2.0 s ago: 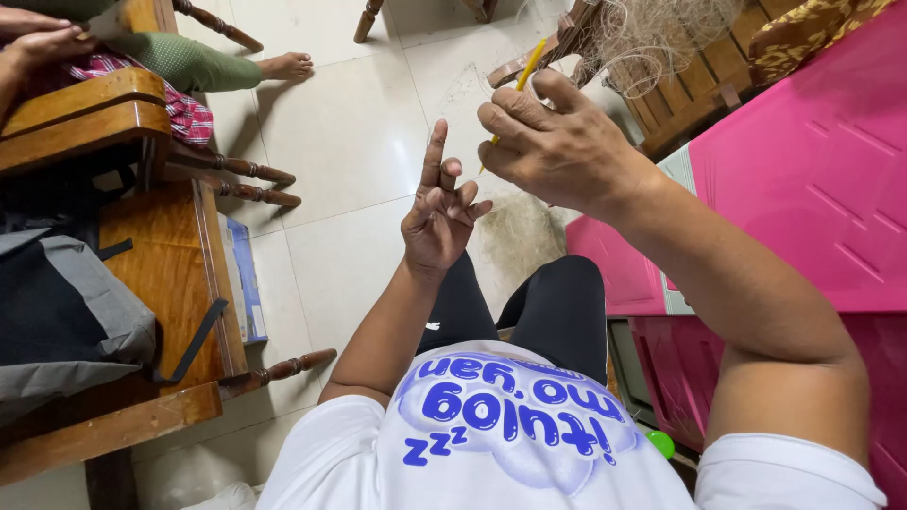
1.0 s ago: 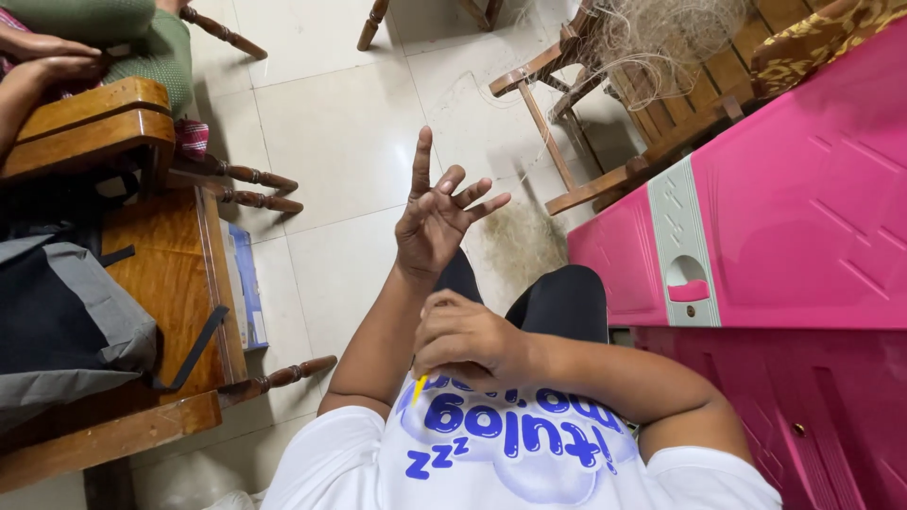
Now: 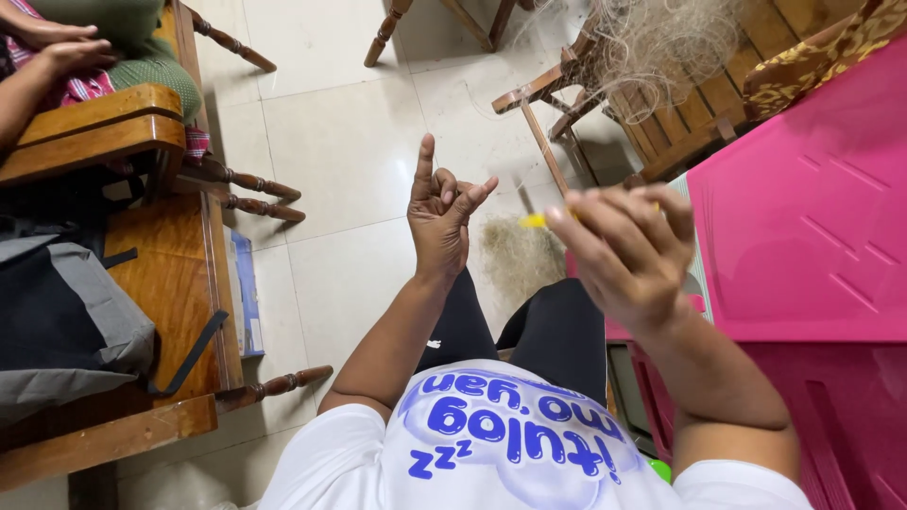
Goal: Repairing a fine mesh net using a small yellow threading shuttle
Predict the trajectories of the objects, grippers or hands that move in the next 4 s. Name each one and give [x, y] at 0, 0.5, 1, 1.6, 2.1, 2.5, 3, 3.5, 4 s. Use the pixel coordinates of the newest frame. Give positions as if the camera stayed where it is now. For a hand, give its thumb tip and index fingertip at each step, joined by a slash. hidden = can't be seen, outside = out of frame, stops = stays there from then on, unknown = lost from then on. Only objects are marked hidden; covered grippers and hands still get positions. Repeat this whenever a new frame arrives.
yellow netting shuttle: [574, 217] [552, 82] [522, 95] [490, 162] [544, 255] [565, 319] [600, 269] [634, 269] [586, 289]
left hand: [484, 193]/[427, 140] [488, 199]/[429, 146] [486, 191]/[428, 145] [468, 192]/[412, 151] [476, 180]/[420, 137] [468, 182]/[419, 136] [465, 182]/[415, 138] [463, 184]/[414, 139] [442, 188]/[418, 143]
right hand: [566, 221]/[550, 215] [509, 121]/[507, 134] [521, 131]/[500, 152] [458, 213]/[463, 217] [515, 314]/[501, 310] [548, 429]/[548, 425] [538, 252]/[524, 244] [562, 242]/[553, 232] [522, 282]/[513, 276]

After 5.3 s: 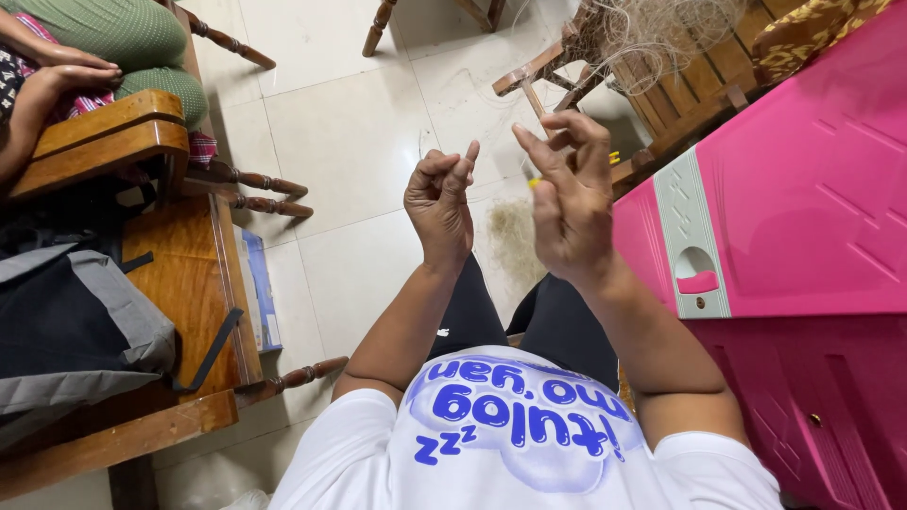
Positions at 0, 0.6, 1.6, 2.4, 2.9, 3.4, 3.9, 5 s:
yellow netting shuttle: [574, 170] [556, 166] [534, 171] [555, 269] [551, 278] [492, 281] [490, 282] [523, 266]
left hand: [467, 163]/[459, 156] [469, 166]/[462, 162] [474, 168]/[473, 160] [452, 169]/[449, 156] [440, 168]/[428, 167] [456, 189]/[433, 168] [467, 191]/[436, 166] [446, 175]/[457, 171]
right hand: [543, 177]/[513, 125] [516, 161]/[514, 116] [500, 178]/[512, 159] [559, 271]/[550, 259] [510, 273]/[502, 265] [445, 282]/[428, 251] [443, 287]/[428, 246] [478, 265]/[465, 228]

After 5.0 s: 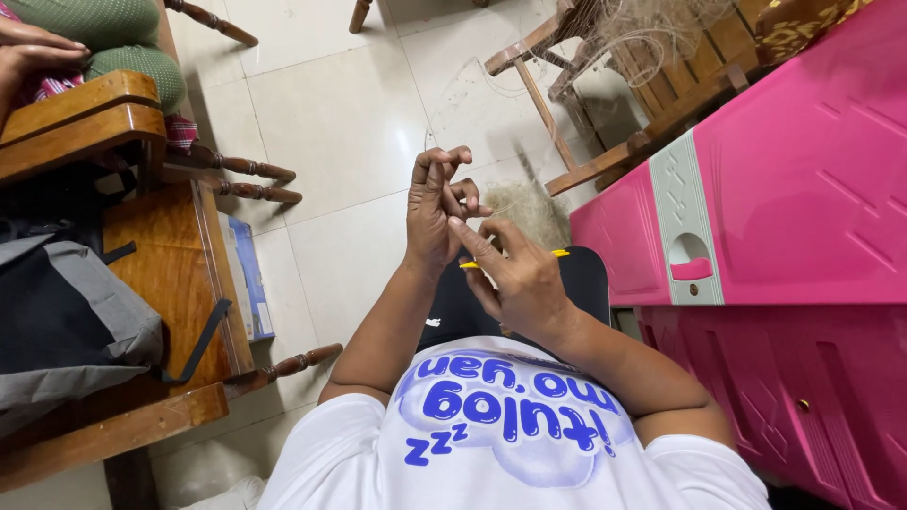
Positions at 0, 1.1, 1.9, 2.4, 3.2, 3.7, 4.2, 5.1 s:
yellow netting shuttle: [514, 259] [544, 211] [551, 191] [573, 213] [536, 200] [498, 202] [425, 269] [363, 351]
fine translucent nylon mesh net: [461, 135] [475, 148] [487, 154] [487, 152] [482, 155] [482, 147] [477, 153] [469, 144]
left hand: [434, 163]/[446, 159] [476, 174]/[453, 170] [476, 186]/[460, 189] [477, 187]/[462, 190] [484, 191]/[458, 186] [500, 212]/[468, 192] [489, 203]/[454, 188] [475, 187]/[445, 177]
right hand: [469, 258]/[454, 220] [518, 198]/[521, 215] [526, 184]/[528, 194] [566, 211]/[548, 171] [536, 200]/[528, 193] [504, 206]/[497, 178] [409, 293]/[401, 292] [338, 374]/[339, 369]

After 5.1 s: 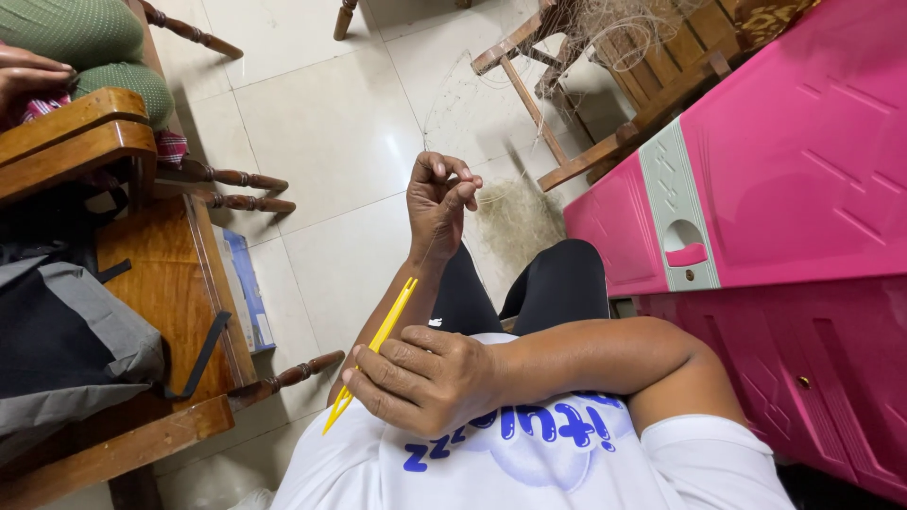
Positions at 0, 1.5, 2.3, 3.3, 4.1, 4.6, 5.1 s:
yellow netting shuttle: [373, 351] [373, 350] [383, 342] [559, 109] [501, 145] [501, 145] [510, 340]
left hand: [472, 185]/[441, 176] [490, 185]/[449, 175] [484, 173]/[453, 177] [478, 171]/[445, 183] [478, 184]/[450, 187] [481, 185]/[447, 190] [477, 167]/[442, 182]
right hand: [348, 375]/[349, 370] [358, 370]/[352, 369] [374, 380]/[357, 367] [534, 128]/[516, 134] [463, 189]/[447, 173] [463, 193]/[453, 181] [500, 390]/[506, 385]

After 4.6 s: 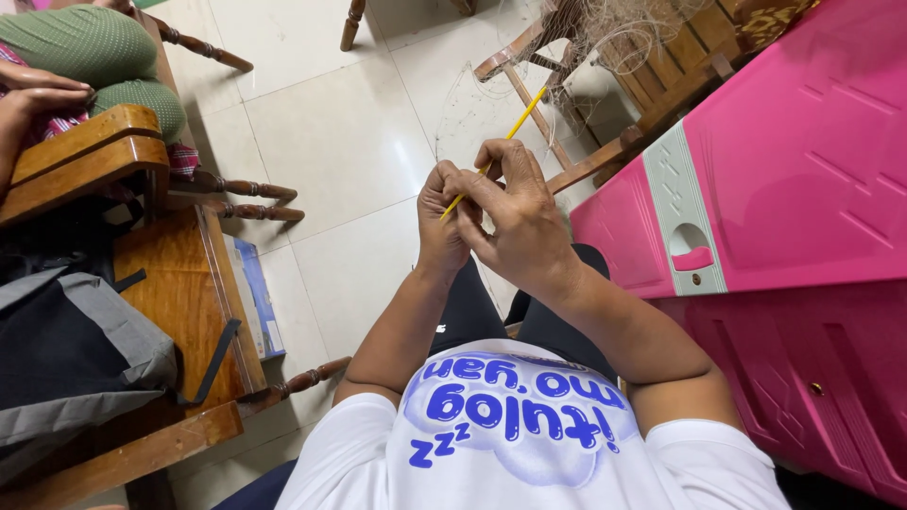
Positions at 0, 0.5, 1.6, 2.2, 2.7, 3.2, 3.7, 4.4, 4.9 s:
yellow netting shuttle: [495, 153] [506, 346] [563, 288] [580, 276] [554, 202] [541, 181] [572, 207] [573, 255] [562, 273]
fine translucent nylon mesh net: [465, 142] [458, 140] [487, 157] [501, 161] [497, 164] [491, 157] [478, 151] stops
left hand: [479, 192]/[446, 197] [474, 174]/[440, 190] [503, 203]/[460, 202] [489, 205]/[456, 197] [504, 206]/[465, 198] [503, 200]/[464, 202] [483, 191]/[444, 192] [474, 196]/[437, 186] [480, 196]/[434, 187]
right hand: [458, 201]/[447, 190] [496, 397]/[502, 391] [515, 287]/[501, 273] [535, 267]/[526, 255] [532, 192]/[519, 181] [507, 172]/[503, 187] [544, 189]/[532, 172] [547, 242]/[533, 236] [523, 258]/[513, 258]

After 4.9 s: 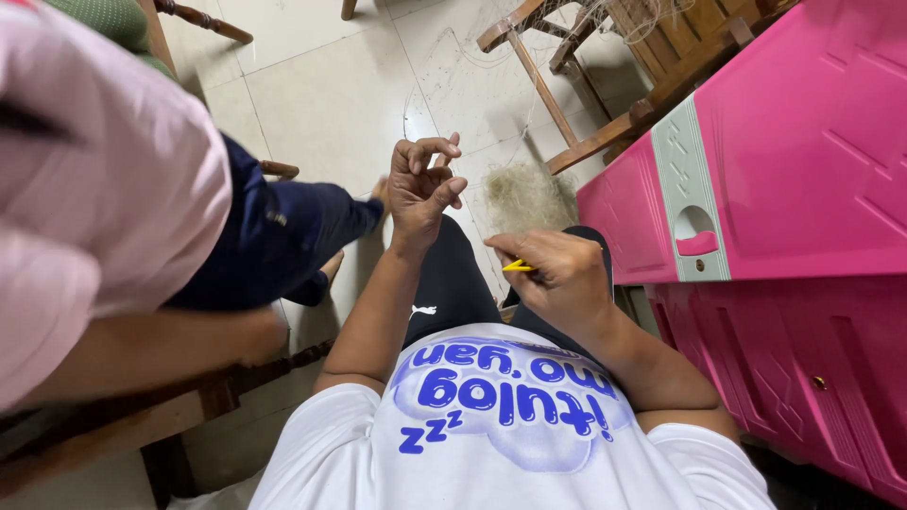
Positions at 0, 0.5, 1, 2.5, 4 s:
yellow netting shuttle: [539, 266] [526, 271] [520, 269] [481, 65] [427, 115]
fine translucent nylon mesh net: [453, 127] [457, 136] [455, 137] [429, 133] [402, 134]
left hand: [461, 180]/[413, 171] [470, 194]/[428, 177] [463, 194]/[422, 174] [441, 172]/[408, 179] [420, 171]/[396, 180]
right hand: [499, 249]/[488, 249] [476, 268]/[463, 261] [467, 278]/[455, 248] [454, 89]/[459, 116] [436, 188]/[405, 173]

